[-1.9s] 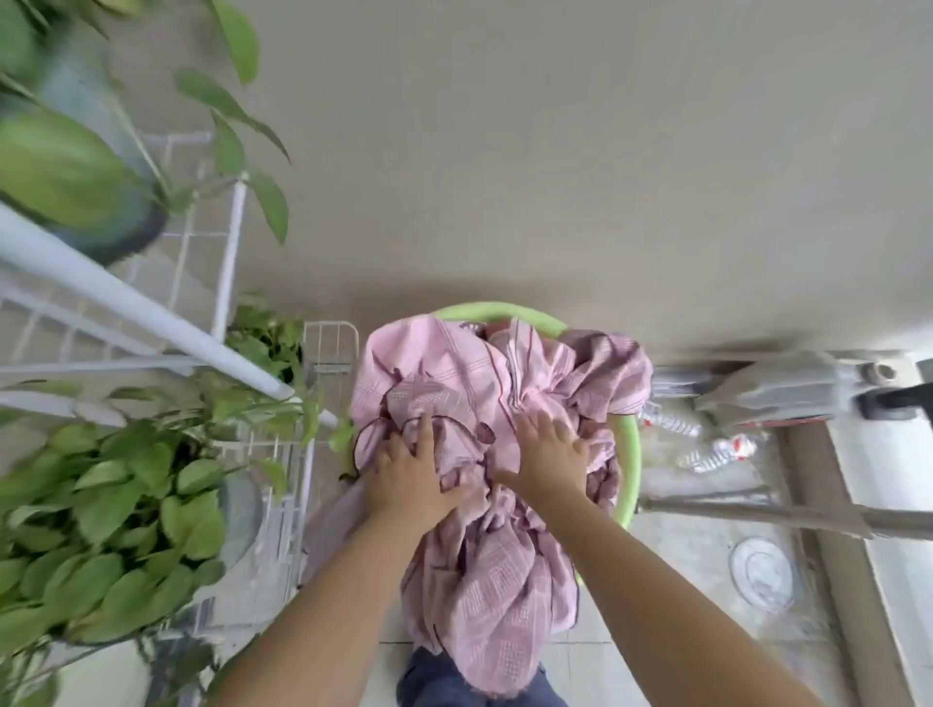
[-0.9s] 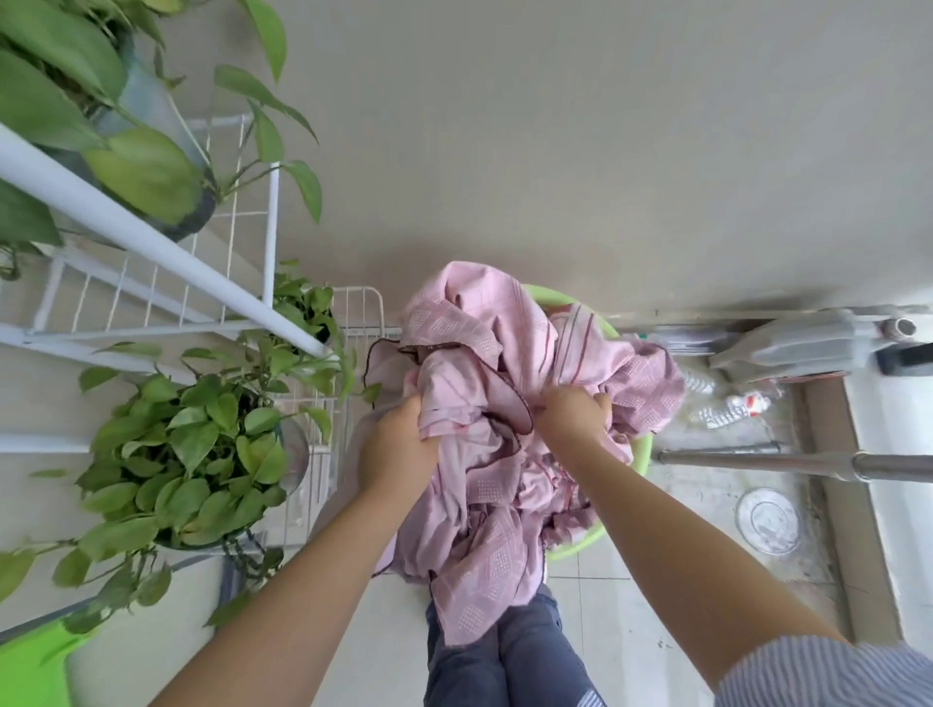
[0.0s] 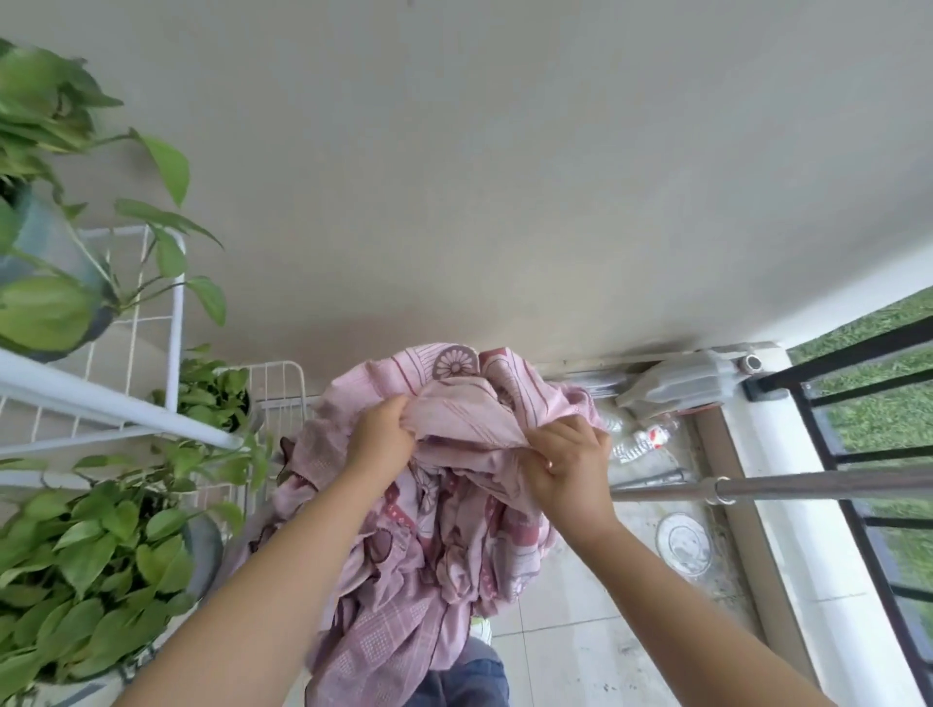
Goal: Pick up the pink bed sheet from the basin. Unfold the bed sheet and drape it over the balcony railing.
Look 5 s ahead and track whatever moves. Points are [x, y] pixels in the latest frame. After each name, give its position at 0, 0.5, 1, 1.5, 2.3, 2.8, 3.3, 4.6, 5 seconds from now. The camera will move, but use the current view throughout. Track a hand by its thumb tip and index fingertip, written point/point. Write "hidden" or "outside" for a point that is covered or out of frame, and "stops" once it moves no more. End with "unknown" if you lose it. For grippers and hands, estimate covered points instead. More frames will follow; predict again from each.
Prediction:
pink patterned bed sheet: [445, 503] [476, 523] [481, 571] hidden hidden hidden hidden hidden hidden
left hand: [397, 424]/[416, 416] [503, 471]/[492, 425] [410, 411]/[436, 393] unknown
right hand: [530, 450]/[519, 457] [579, 475]/[566, 483] [619, 473]/[602, 455] unknown

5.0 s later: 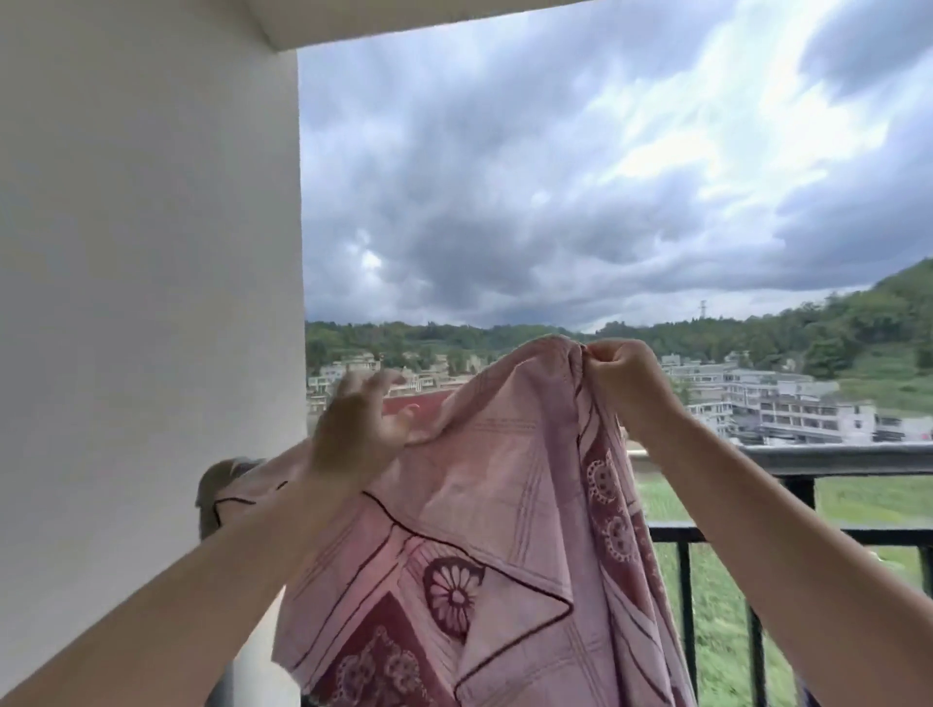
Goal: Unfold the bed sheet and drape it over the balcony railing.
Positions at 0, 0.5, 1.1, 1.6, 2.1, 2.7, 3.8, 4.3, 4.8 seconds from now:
pink patterned bed sheet: [496, 539] [501, 520] [468, 553] [542, 528] [498, 520] [506, 598] [551, 626] [450, 524] [524, 586]
left hand: [418, 413]/[403, 377] [414, 391]/[413, 390] [416, 357]/[414, 367] [468, 424]/[460, 340] [362, 318]/[373, 310] [437, 484]/[469, 400] [418, 388]/[420, 384] [318, 389]/[320, 390] [467, 498]/[487, 473]
right hand: [574, 358]/[563, 384] [559, 401]/[567, 407] [548, 459]/[560, 464] [636, 321]/[622, 306] [557, 296]/[567, 301] [546, 425]/[572, 428] [690, 408]/[668, 391] [525, 387]/[529, 394] [493, 374]/[493, 377]

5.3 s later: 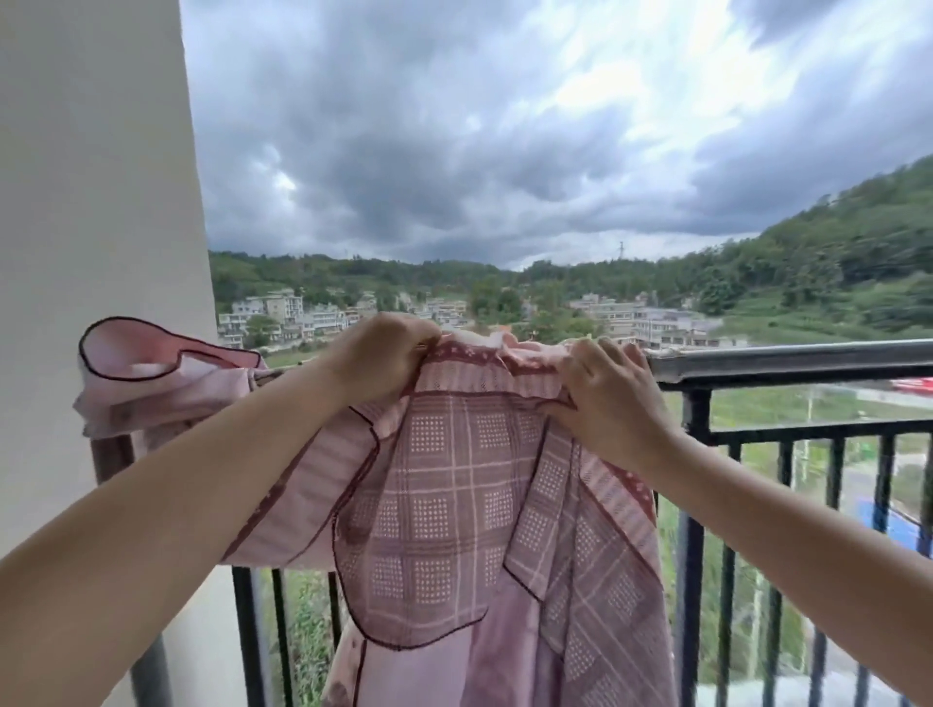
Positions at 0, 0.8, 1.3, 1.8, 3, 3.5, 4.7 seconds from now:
pink patterned bed sheet: [474, 510] [467, 424] [427, 413] [458, 481] [347, 524] [377, 566] [366, 495]
left hand: [426, 341]/[428, 349] [382, 269]/[368, 276] [321, 291]/[318, 286] [367, 345]/[347, 355] [26, 410]/[36, 427] [153, 560]/[148, 529] [59, 379]/[56, 376]
right hand: [553, 431]/[563, 370] [592, 204]/[584, 202] [479, 275]/[464, 273] [418, 356]/[429, 340] [281, 405]/[281, 392] [344, 533]/[366, 527] [367, 321]/[388, 349]

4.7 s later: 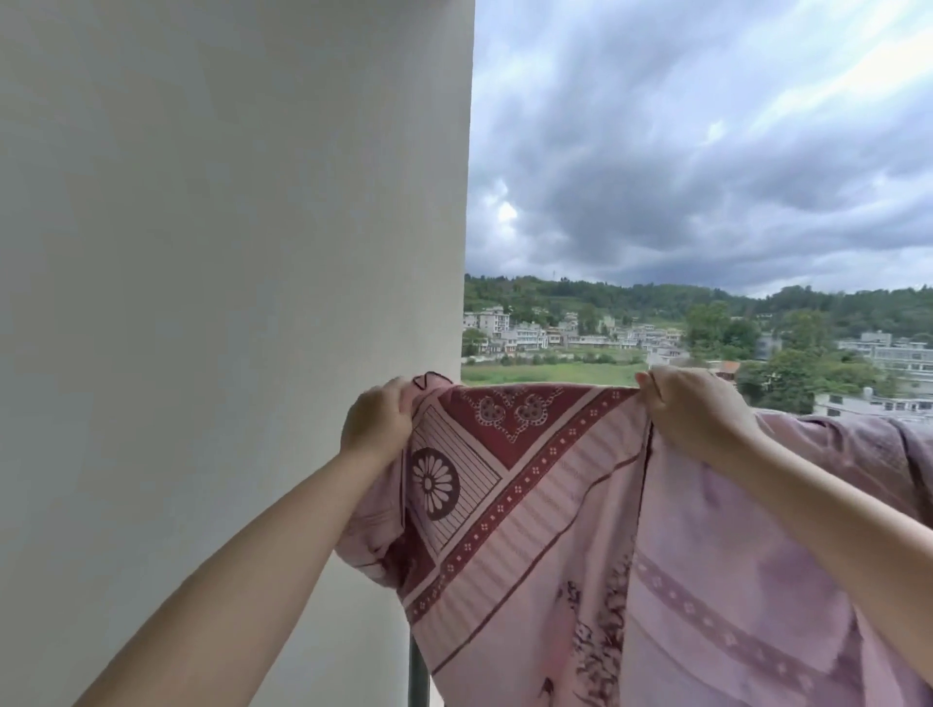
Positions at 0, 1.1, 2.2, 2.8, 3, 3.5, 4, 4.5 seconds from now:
pink patterned bed sheet: [627, 539] [617, 558] [643, 537] [628, 588] [674, 561] [742, 431] [752, 556] [778, 651]
left hand: [409, 385]/[404, 382] [607, 410]/[589, 402] [672, 387]/[692, 400] [617, 365]/[618, 377] [621, 362]/[614, 364] [626, 320]/[609, 307] [727, 376]/[706, 399] [918, 505]/[884, 450]
right hand: [639, 367]/[655, 397] [668, 458]/[702, 432] [708, 327]/[700, 330] [788, 596]/[801, 606] outside [905, 238]/[906, 239] [847, 354]/[843, 367] outside

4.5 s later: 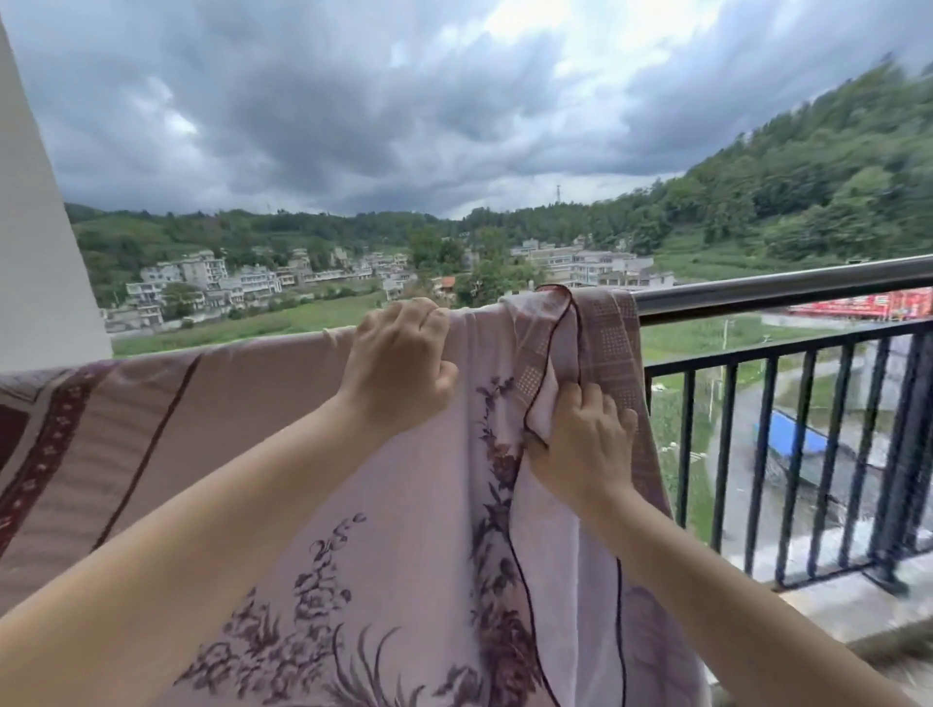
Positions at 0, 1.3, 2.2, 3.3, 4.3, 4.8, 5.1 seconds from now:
pink patterned bed sheet: [394, 510] [615, 418] [687, 463] [814, 374] [917, 365] [885, 350] [922, 385]
left hand: [446, 361]/[438, 323] [612, 298]/[549, 310] [768, 370]/[778, 387] [914, 257]/[869, 262] [900, 285]/[916, 278] [901, 232]/[876, 229] outside/[921, 264]
right hand: [527, 438]/[561, 409] [695, 260]/[713, 267] [801, 377]/[822, 397] [827, 241]/[826, 242] outside outside outside

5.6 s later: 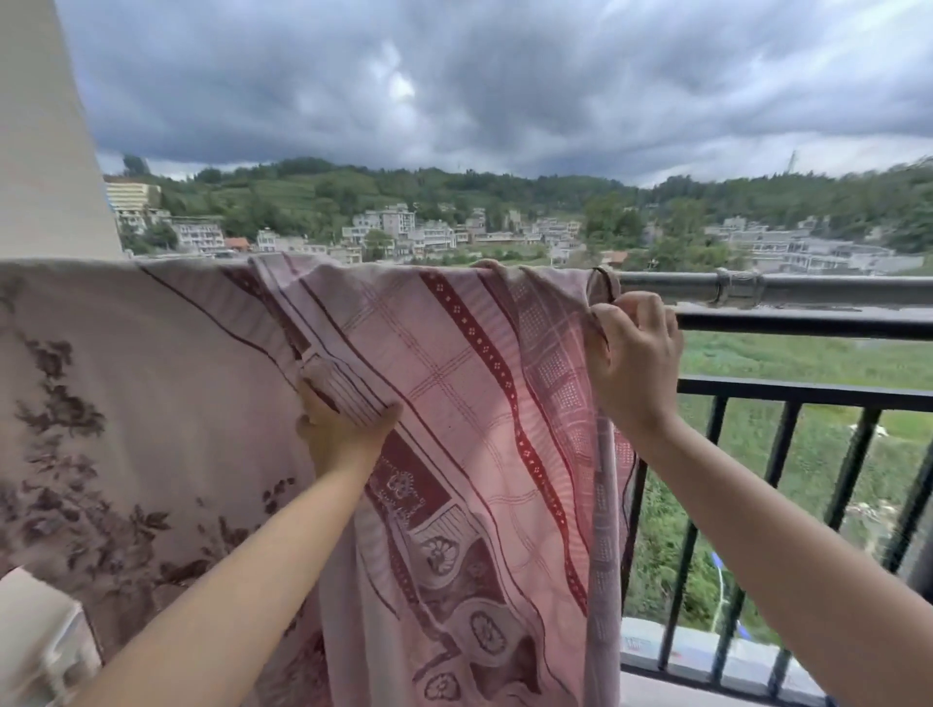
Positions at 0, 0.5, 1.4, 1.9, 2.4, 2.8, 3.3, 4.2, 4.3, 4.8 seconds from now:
pink patterned bed sheet: [350, 474] [319, 467] [430, 384] [493, 429] [518, 465] [738, 397] [689, 389] [839, 447] [897, 452] outside
left hand: [399, 398]/[311, 371] [360, 357]/[365, 366] [422, 244]/[401, 257] [543, 313]/[524, 273] [598, 331]/[575, 259] [758, 236]/[741, 231] [707, 249]/[685, 256] outside/[914, 268] outside/[912, 274] outside
right hand: [585, 323]/[593, 317] [480, 442]/[491, 421] [599, 209]/[610, 203] [697, 281]/[734, 249] [784, 451]/[779, 464] outside [845, 248]/[839, 234] outside outside outside

